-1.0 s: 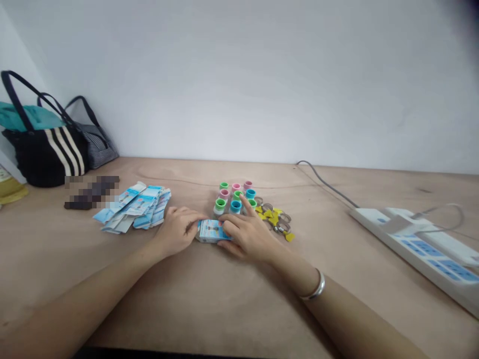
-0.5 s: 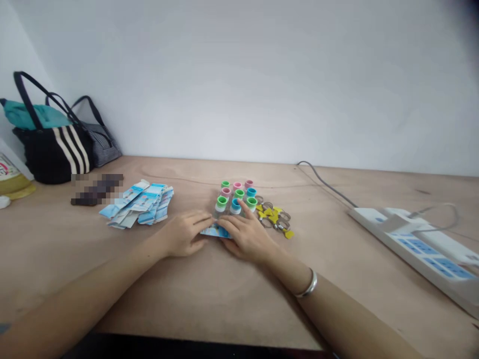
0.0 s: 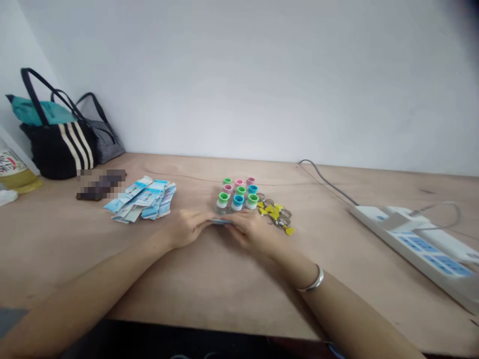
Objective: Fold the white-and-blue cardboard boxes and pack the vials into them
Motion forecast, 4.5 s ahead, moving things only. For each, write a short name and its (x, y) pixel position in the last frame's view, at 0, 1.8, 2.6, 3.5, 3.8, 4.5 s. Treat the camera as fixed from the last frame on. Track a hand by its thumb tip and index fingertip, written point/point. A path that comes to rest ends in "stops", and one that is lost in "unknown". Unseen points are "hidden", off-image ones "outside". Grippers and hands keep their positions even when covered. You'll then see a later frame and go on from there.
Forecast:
white-and-blue cardboard box: (219, 221) (161, 198) (167, 193) (169, 194) (175, 193) (221, 242)
left hand: (208, 222)/(216, 217) (161, 193)/(147, 183) unknown
right hand: (229, 223)/(220, 219) (229, 224)/(224, 207) (230, 222)/(227, 208) (236, 209)/(241, 200) (236, 205)/(240, 202) (239, 209)/(233, 213)

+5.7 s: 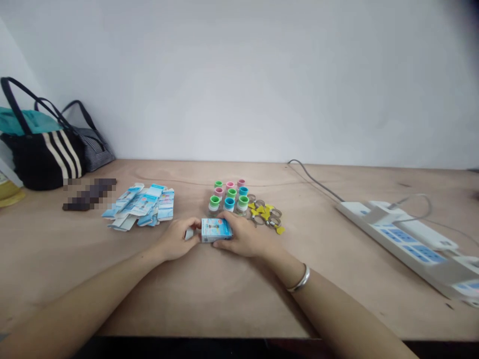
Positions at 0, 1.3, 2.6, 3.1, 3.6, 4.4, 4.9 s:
white-and-blue cardboard box: (216, 229) (214, 229) (191, 205) (202, 184) stops
white-and-blue cardboard box: (147, 200) (147, 200) (147, 200) (147, 200) (151, 195) (206, 227) (213, 227)
left hand: (198, 235)/(203, 228) (202, 226)/(203, 218) (196, 221)/(194, 200) (199, 199)/(194, 175) (169, 207)/(179, 201) (190, 213)/(192, 208) (193, 230)/(198, 224)
right hand: (218, 243)/(218, 224) (217, 244)/(219, 224) (208, 242)/(211, 222) (210, 244)/(210, 225) (210, 243)/(209, 226) (215, 246)/(211, 216) (218, 238)/(216, 222)

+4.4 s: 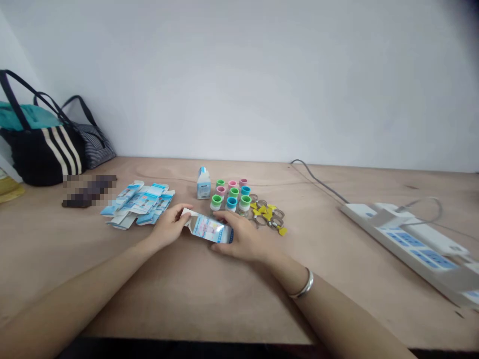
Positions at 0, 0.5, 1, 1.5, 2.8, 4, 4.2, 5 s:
white-and-blue cardboard box: (209, 228) (216, 228) (215, 228) (214, 229) (199, 199) (199, 193) stops
white-and-blue cardboard box: (149, 200) (149, 200) (149, 200) (149, 200) (149, 200) (154, 182) (173, 192) (208, 239)
left hand: (191, 212)/(193, 207) (194, 230)/(199, 223) (191, 219)/(192, 215) (198, 222)/(199, 218) (197, 210)/(197, 199) (148, 189)/(153, 184) (159, 197)/(166, 194) (198, 255)/(203, 220)
right hand: (216, 246)/(213, 215) (220, 238)/(218, 222) (219, 238)/(218, 222) (219, 240)/(217, 223) (215, 243)/(213, 233) (215, 245)/(214, 238) (215, 239)/(215, 225) (213, 258)/(210, 221)

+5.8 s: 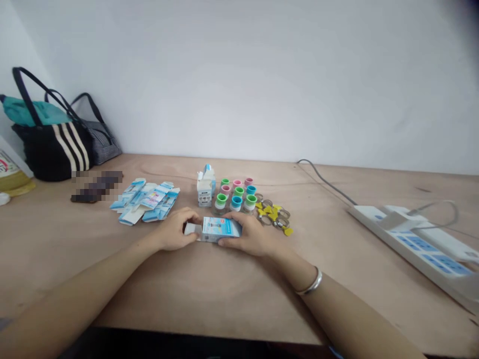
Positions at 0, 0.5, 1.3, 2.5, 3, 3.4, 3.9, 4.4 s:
white-and-blue cardboard box: (219, 229) (218, 230) (215, 233) (205, 200) stops
white-and-blue cardboard box: (152, 197) (152, 197) (152, 197) (151, 197) (168, 177) (215, 232) (219, 227) (220, 228)
left hand: (193, 232)/(199, 223) (201, 219)/(202, 219) (209, 248)/(215, 218) (162, 197)/(163, 184) (156, 186)/(168, 178) (212, 249)/(220, 250) (205, 240)/(204, 210) (198, 230)/(204, 225)
right hand: (221, 241)/(221, 222) (221, 243)/(221, 221) (217, 244)/(218, 214) (218, 241)/(217, 223) (218, 240)/(219, 227) (232, 248)/(218, 211) (227, 240)/(220, 218) (225, 239)/(221, 219)

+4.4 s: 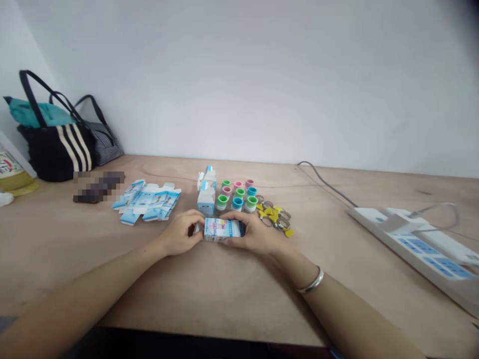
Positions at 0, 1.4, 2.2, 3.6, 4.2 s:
white-and-blue cardboard box: (222, 229) (206, 231) (194, 181) stops
white-and-blue cardboard box: (148, 198) (148, 198) hidden (207, 225) (215, 232)
left hand: (199, 231)/(205, 226) (187, 239)/(202, 224) (191, 193)/(190, 176) (201, 236)/(197, 240) (204, 241)/(204, 246)
right hand: (226, 240)/(221, 220) (222, 249)/(221, 205) (221, 248)/(216, 228) (221, 237)/(220, 215) (219, 255)/(214, 221)

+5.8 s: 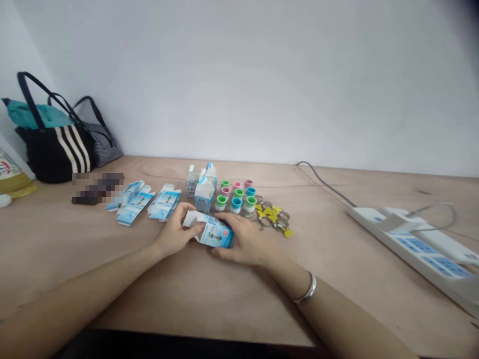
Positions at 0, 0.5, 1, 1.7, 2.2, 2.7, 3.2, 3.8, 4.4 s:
white-and-blue cardboard box: (211, 230) (216, 225) (217, 227) (214, 235) (176, 189) (188, 195) stops
white-and-blue cardboard box: (125, 196) (125, 196) (125, 196) (125, 196) (125, 196) (125, 196) (121, 162) (221, 234) (213, 238)
left hand: (201, 222)/(195, 210) (196, 227)/(199, 213) (199, 228)/(201, 214) (202, 245)/(211, 216) (180, 204)/(179, 191) (184, 198)/(180, 190) (141, 177)/(138, 177) (207, 238)/(208, 243) (203, 221)/(204, 216)
right hand: (217, 249)/(215, 217) (222, 239)/(219, 216) (219, 240)/(216, 216) (215, 249)/(212, 215) (218, 244)/(215, 217) (219, 246)/(214, 220) (217, 243)/(215, 217) (223, 249)/(215, 222) (222, 262)/(214, 215)

